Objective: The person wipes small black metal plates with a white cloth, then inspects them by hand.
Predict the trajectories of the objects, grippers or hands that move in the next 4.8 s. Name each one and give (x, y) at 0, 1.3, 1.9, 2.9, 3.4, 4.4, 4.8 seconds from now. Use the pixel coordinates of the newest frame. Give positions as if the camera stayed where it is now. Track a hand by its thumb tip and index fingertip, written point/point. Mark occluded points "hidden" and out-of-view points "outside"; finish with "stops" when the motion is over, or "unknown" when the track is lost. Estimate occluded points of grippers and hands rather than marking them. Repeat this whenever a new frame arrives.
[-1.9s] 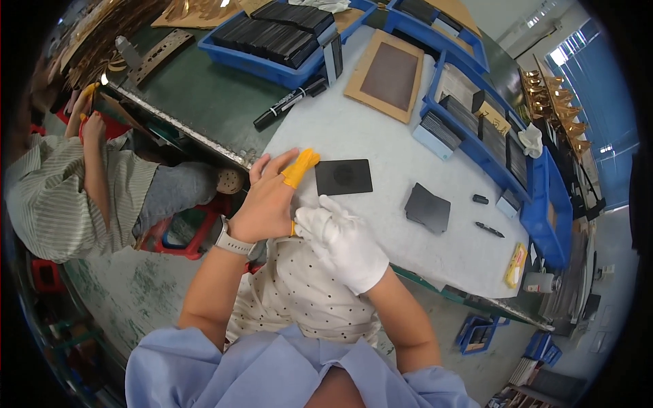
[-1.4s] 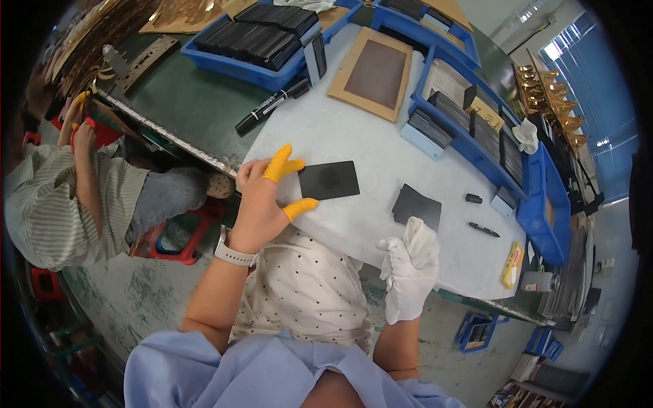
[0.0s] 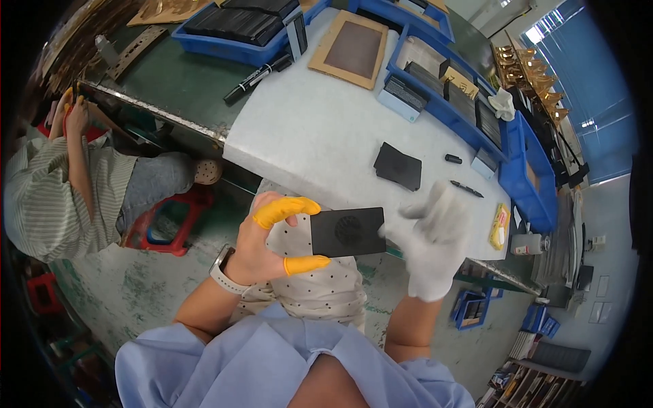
white wiping cloth: (449, 207) (436, 199) (408, 210) (439, 217) (458, 191) (457, 200) (477, 196)
black metal plate with blue-striped back: (348, 232) (350, 248) (355, 245) (335, 207) (305, 147) stops
black metal plate: hidden hidden hidden hidden (397, 168) (404, 172) (412, 209)
left hand: (315, 253)/(302, 204) (328, 270)/(323, 199) (329, 272)/(327, 217) (313, 234)/(301, 183) (307, 169)/(304, 124) (382, 187)/(386, 147) (384, 225)/(388, 180)
right hand: (390, 208)/(411, 193) (393, 190)/(406, 184) (369, 206)/(382, 197) (413, 205)/(430, 194) (433, 179)/(446, 172) (439, 181)/(453, 177) (443, 179)/(460, 173)

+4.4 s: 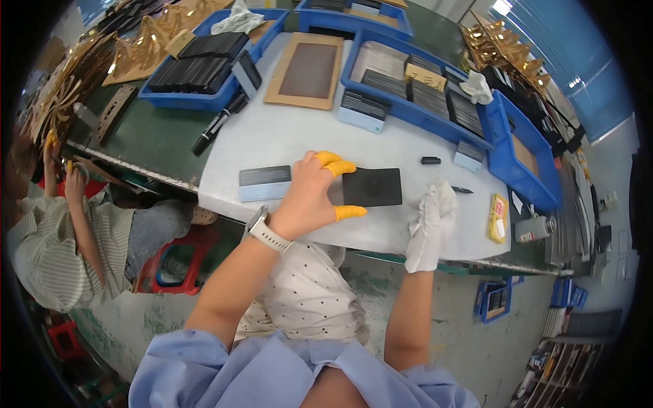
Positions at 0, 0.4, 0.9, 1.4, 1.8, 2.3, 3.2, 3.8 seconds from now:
white wiping cloth: (441, 202) (457, 196) (425, 212) (442, 226) (435, 230) (478, 221) (472, 226) (431, 200)
black metal plate: (371, 188) (382, 226) (383, 250) (385, 255) (383, 249) (439, 214) (446, 222) (446, 222)
black metal plate: hidden (371, 187) (371, 187) (371, 187) (371, 187) (371, 187) (369, 184) (389, 213)
left hand: (352, 207)/(348, 166) (358, 246)/(353, 201) (362, 263)/(360, 221) (359, 271)/(355, 227) (360, 265)/(354, 222) (353, 203)/(353, 158) (346, 194)/(340, 164) (371, 229)/(367, 190)
right hand: (417, 186)/(433, 178) (414, 186)/(435, 174) (381, 218)/(399, 190) (412, 222)/(427, 200) (404, 227)/(418, 213) (457, 208)/(474, 199) (457, 216)/(463, 203) (393, 199)/(429, 184)

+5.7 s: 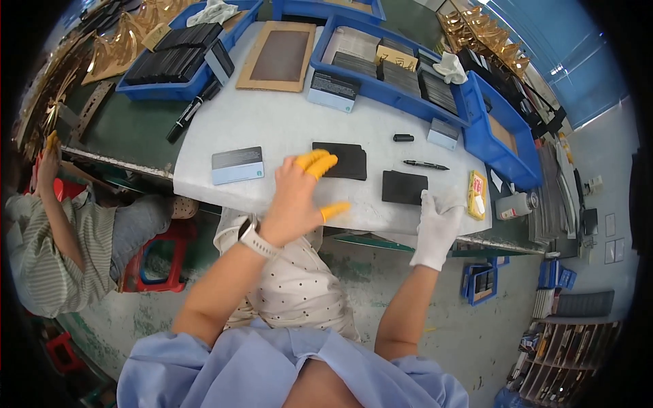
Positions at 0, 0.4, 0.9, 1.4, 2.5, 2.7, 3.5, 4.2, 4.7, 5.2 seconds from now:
white wiping cloth: (451, 202) (457, 209) (440, 202) (411, 177) (404, 164) (419, 182) (397, 189) (444, 219) (433, 223) (399, 235)
black metal plate: (341, 160) (338, 159) (342, 158) (339, 157) (339, 191) (350, 203) (356, 217) (336, 231) (334, 244) (337, 236)
left hand: (338, 204)/(326, 154) (315, 170)/(304, 143) (324, 176)/(315, 140) (337, 177)/(324, 140) (343, 216)/(332, 175) (339, 221)/(328, 181) (329, 244)/(327, 201) (306, 255)/(296, 211) (309, 269)/(299, 221) (315, 265)/(305, 214)
right hand: (418, 193)/(432, 189) (434, 197)/(453, 189) (412, 191)/(427, 183) (383, 167)/(401, 154) (402, 146)/(420, 135) (397, 167)/(416, 154) (352, 212)/(381, 174) (407, 208)/(424, 197) (404, 214)/(423, 197) (367, 228)/(382, 223)

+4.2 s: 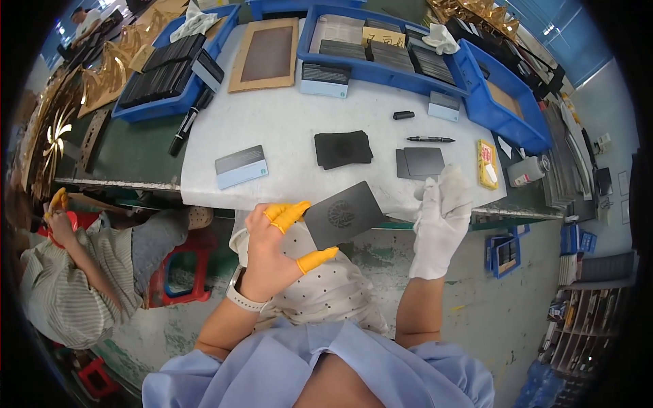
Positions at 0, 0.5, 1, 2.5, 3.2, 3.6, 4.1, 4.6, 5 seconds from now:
white wiping cloth: (455, 189) (443, 194) (410, 211) (446, 169) (418, 179) (413, 177) (464, 193) (419, 223) (452, 184)
black metal plate: (342, 214) (341, 228) (344, 219) (421, 160) (421, 160) (421, 160) (421, 160) (421, 160) hidden
black metal plate: (342, 149) (342, 149) (342, 149) (368, 192) (367, 222) (367, 213) (363, 211) (375, 205) (419, 163)
left hand: (318, 244)/(301, 201) (323, 257)/(306, 210) (330, 253)/(312, 203) (352, 217)/(342, 175) (346, 247)/(337, 200) (342, 244)/(327, 194) (339, 238)/(323, 193) (352, 237)/(337, 191) (321, 164)/(307, 127)
right hand: (415, 181)/(430, 168) (413, 189)/(429, 169) (377, 208)/(392, 201) (393, 168)/(417, 151) (393, 177)/(402, 163) (370, 183)/(386, 155) (423, 185)/(445, 171) (395, 213)/(388, 198) (431, 183)/(439, 164)

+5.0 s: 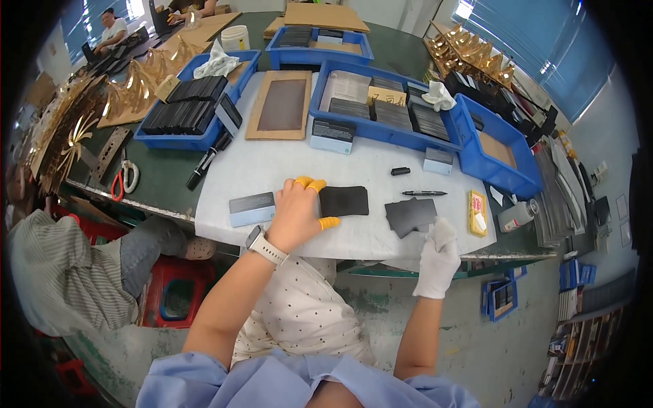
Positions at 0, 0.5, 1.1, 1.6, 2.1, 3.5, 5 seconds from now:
white wiping cloth: (443, 234) (443, 253) hidden hidden hidden (407, 231) (408, 242)
black metal plate: (343, 201) (346, 199) (356, 185) (374, 230) (337, 276) (363, 242) (353, 283)
left hand: (325, 213)/(315, 179) (330, 215)/(316, 186) (344, 210)/(326, 180) (347, 256)/(335, 225) (352, 291)/(334, 249) (334, 274)/(319, 235) (326, 302)/(323, 260)
right hand: (423, 233)/(431, 216) (422, 245)/(432, 235) (398, 227)/(409, 211) (426, 226)/(447, 210) (421, 241)/(435, 224) (390, 234)/(406, 215) (375, 242)/(382, 233)

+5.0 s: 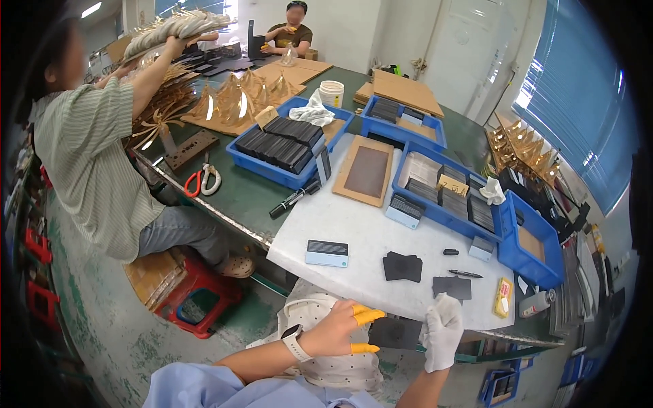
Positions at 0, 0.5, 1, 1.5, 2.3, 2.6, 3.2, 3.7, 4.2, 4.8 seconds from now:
white wiping cloth: (446, 309) (436, 311) (447, 308) (451, 308) (445, 305) (450, 304) (439, 307) (445, 302) (434, 303) (452, 304)
black metal plate: (395, 334) (394, 333) (395, 324) (395, 310) (396, 322) (395, 322) (394, 322) (394, 318) (393, 283) (399, 301)
left hand: (369, 345)/(378, 310) (368, 344)/(378, 309) (368, 338)/(374, 302) (372, 329)/(372, 293) (372, 337)/(378, 300) (370, 337)/(376, 301) (370, 336)/(374, 300) (367, 331)/(371, 294) (373, 305)/(361, 271) (379, 324)/(370, 291)
right hand: (421, 305)/(427, 299) (412, 307)/(421, 297) (421, 304)/(432, 291) (425, 302)/(442, 290) (417, 301)/(430, 292) (426, 297)/(435, 290) (418, 300)/(426, 294) (419, 297)/(432, 283) (413, 294)/(425, 282) (440, 290)/(435, 286)

